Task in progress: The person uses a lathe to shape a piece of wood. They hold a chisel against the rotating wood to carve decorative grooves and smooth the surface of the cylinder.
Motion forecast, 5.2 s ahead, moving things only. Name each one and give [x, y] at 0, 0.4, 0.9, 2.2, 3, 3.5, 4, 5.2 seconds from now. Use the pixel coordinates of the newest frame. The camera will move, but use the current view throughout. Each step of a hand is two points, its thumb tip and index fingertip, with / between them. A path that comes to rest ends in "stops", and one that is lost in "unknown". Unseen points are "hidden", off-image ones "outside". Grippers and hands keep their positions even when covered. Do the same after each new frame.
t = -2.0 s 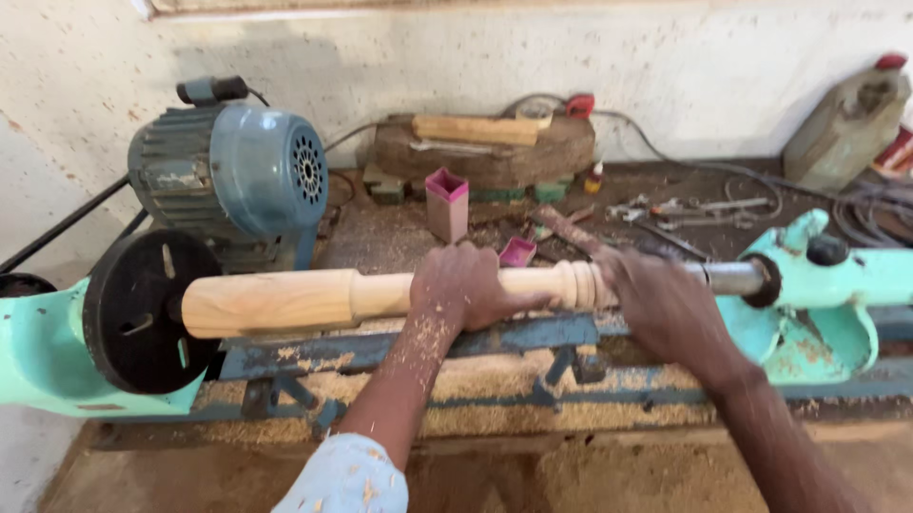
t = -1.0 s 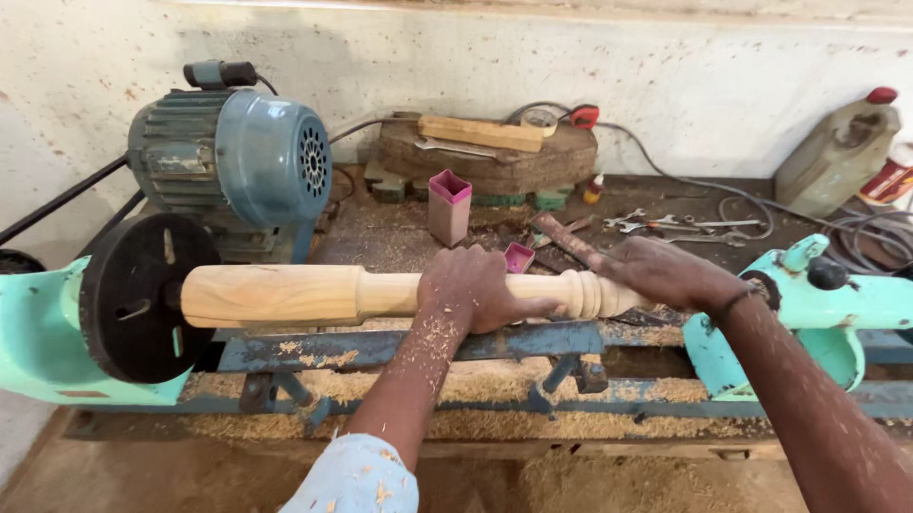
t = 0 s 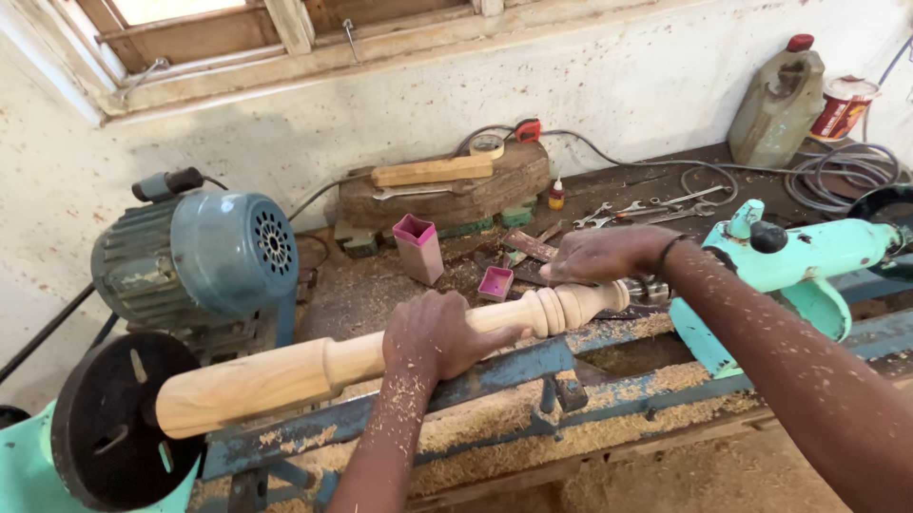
left hand: [528, 334]/[454, 337] [525, 340]/[456, 335] [526, 338]/[455, 334] [527, 340]/[453, 340] [527, 336]/[458, 331] [527, 332]/[455, 339] [524, 332]/[455, 338] [499, 306]/[456, 325]
right hand: [541, 272]/[566, 291] [537, 275]/[575, 293] [545, 272]/[585, 292] [562, 282]/[585, 294] [578, 320]/[558, 283] [589, 320]/[566, 284] [573, 365]/[568, 280] [561, 287]/[572, 290]

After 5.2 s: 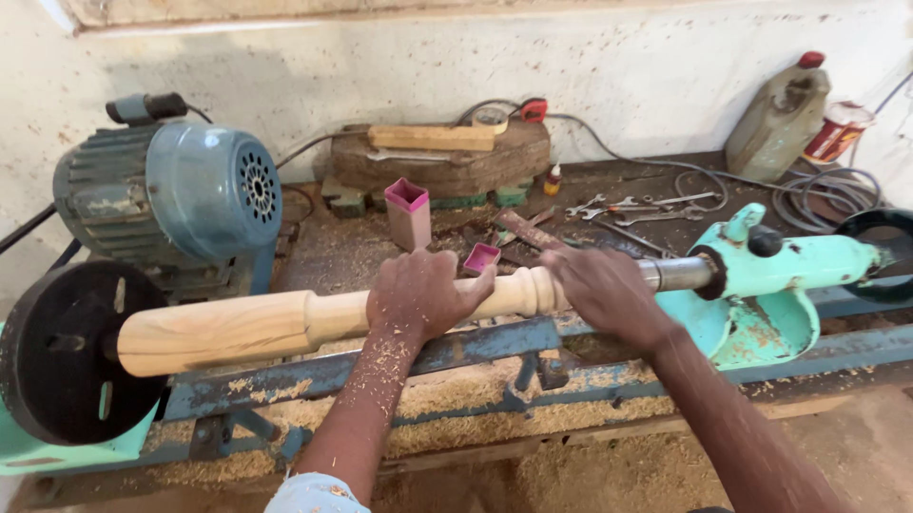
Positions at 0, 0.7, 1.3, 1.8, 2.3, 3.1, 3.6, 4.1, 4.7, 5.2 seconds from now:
right hand: [554, 262]/[563, 267] [535, 248]/[557, 275] [554, 293]/[566, 269] [570, 306]/[560, 274] [544, 248]/[563, 280] [566, 259]/[567, 269] [566, 257]/[585, 285] [586, 322]/[578, 284] [564, 265]/[559, 267] [656, 258]/[639, 249]

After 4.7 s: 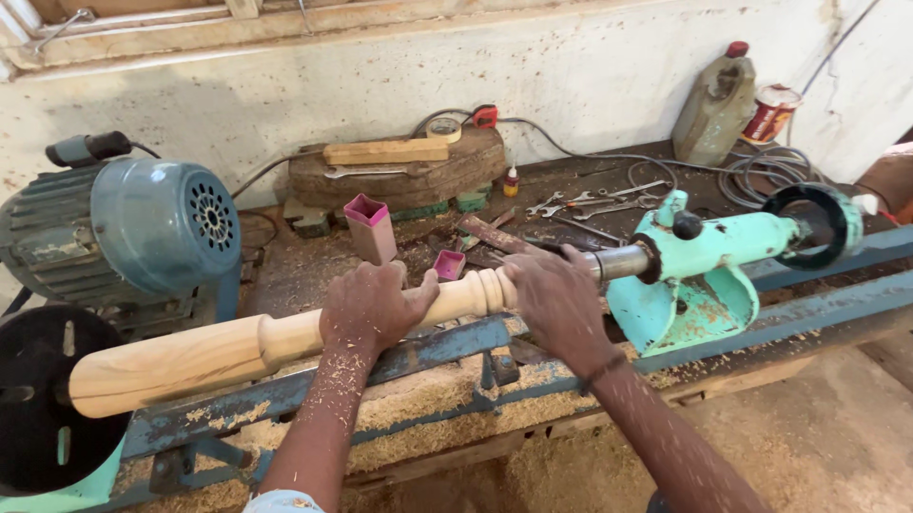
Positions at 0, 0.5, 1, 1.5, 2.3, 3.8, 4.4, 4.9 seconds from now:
small piece of sandpaper: hidden [585, 240] [550, 261] [528, 258] [527, 253] [537, 255] [534, 259] [547, 266]
right hand: [517, 263]/[514, 266] [599, 249]/[586, 241] [560, 275]/[565, 271] [525, 249]/[562, 266] [525, 254]/[550, 260] [541, 254]/[559, 263] [541, 258]/[570, 267] [550, 261]/[556, 270]

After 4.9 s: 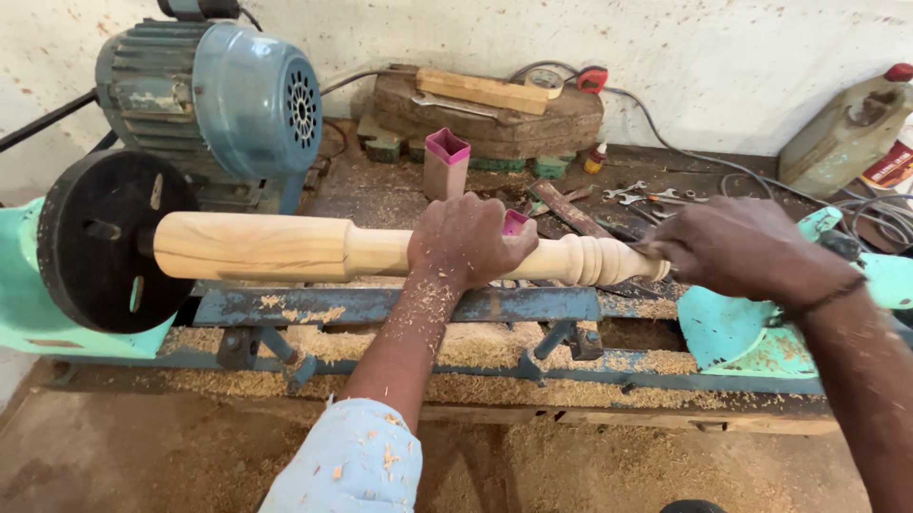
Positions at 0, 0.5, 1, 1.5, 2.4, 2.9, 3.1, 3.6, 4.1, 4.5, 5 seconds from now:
small piece of sandpaper: [646, 249] [651, 253] [649, 252] [634, 234] [650, 230] [652, 238] [642, 237] [646, 237] [642, 235] [650, 244] [644, 238]
right hand: [655, 245]/[652, 256] [665, 247]/[660, 262] [668, 251]/[662, 261] [643, 228]/[672, 240] [651, 227]/[682, 239] [673, 225]/[689, 245] [683, 234]/[698, 243] [671, 244]/[685, 258] [676, 241]/[687, 250] [673, 240]/[675, 258] [659, 247]/[672, 270]

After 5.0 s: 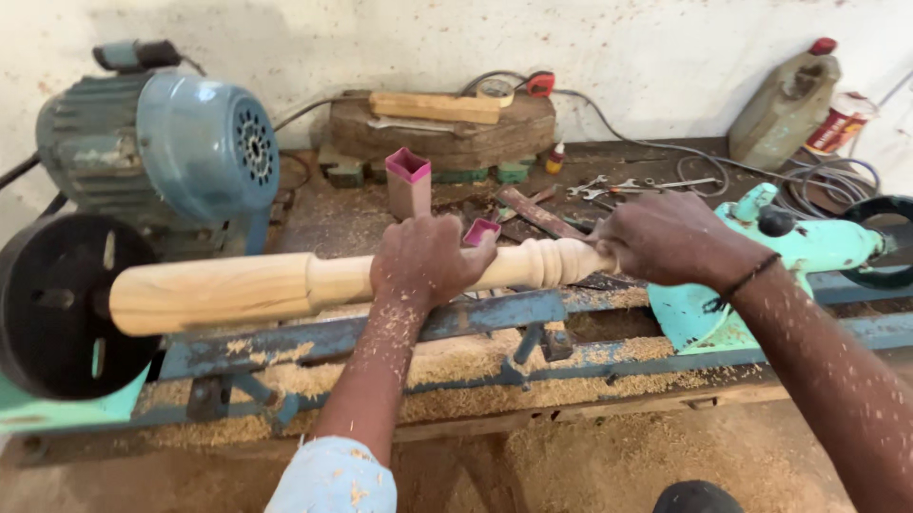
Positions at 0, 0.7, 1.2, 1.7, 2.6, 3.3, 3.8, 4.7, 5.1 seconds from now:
turned wooden spindle: [361, 279] [364, 279] [370, 276] [367, 286] [380, 274] [379, 281] [378, 279] [364, 283] [366, 285]
small piece of sandpaper: [601, 244] [597, 238] [603, 232] [600, 240] [627, 176] [630, 181] [640, 172] [591, 242] [583, 240]
left hand: [494, 237]/[452, 253] [494, 237]/[448, 256] [492, 236]/[448, 257] [496, 239]/[452, 251] [521, 251]/[473, 271] [539, 230]/[502, 265] [545, 267]/[509, 240] [521, 287]/[457, 267] [522, 287]/[452, 269]
right hand: [616, 251]/[632, 270] [594, 240]/[635, 249] [596, 234]/[621, 233] [602, 234]/[632, 239] [644, 181]/[638, 199] [642, 184]/[637, 199] [647, 172]/[649, 190] [599, 239]/[598, 244] [588, 230]/[618, 265]

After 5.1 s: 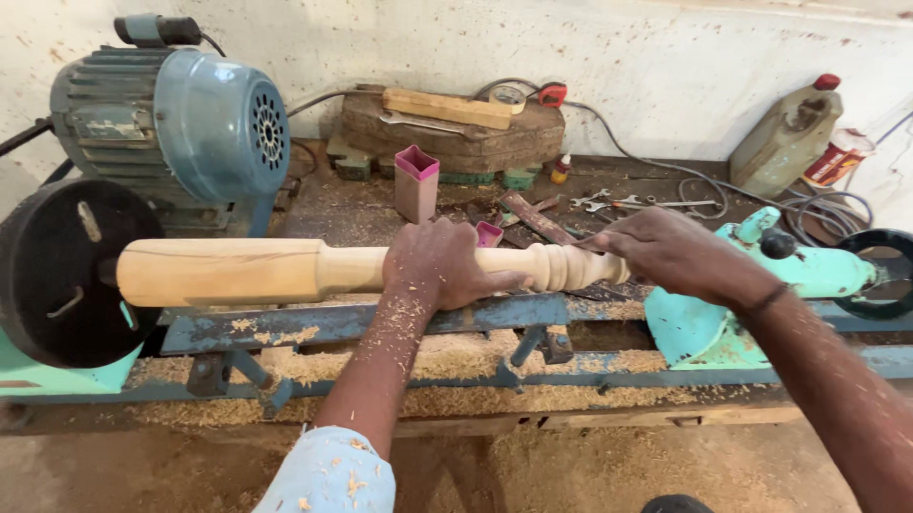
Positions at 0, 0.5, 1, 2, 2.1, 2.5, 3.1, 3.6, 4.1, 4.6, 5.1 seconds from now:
right hand: [596, 234]/[623, 272] [599, 234]/[618, 268] [593, 239]/[613, 260] [584, 225]/[579, 246] [584, 229]/[584, 248] [585, 234]/[601, 265] [604, 232]/[628, 247] [606, 241]/[633, 252] [593, 252]/[611, 251] [598, 245]/[625, 249] [611, 245]/[634, 253]

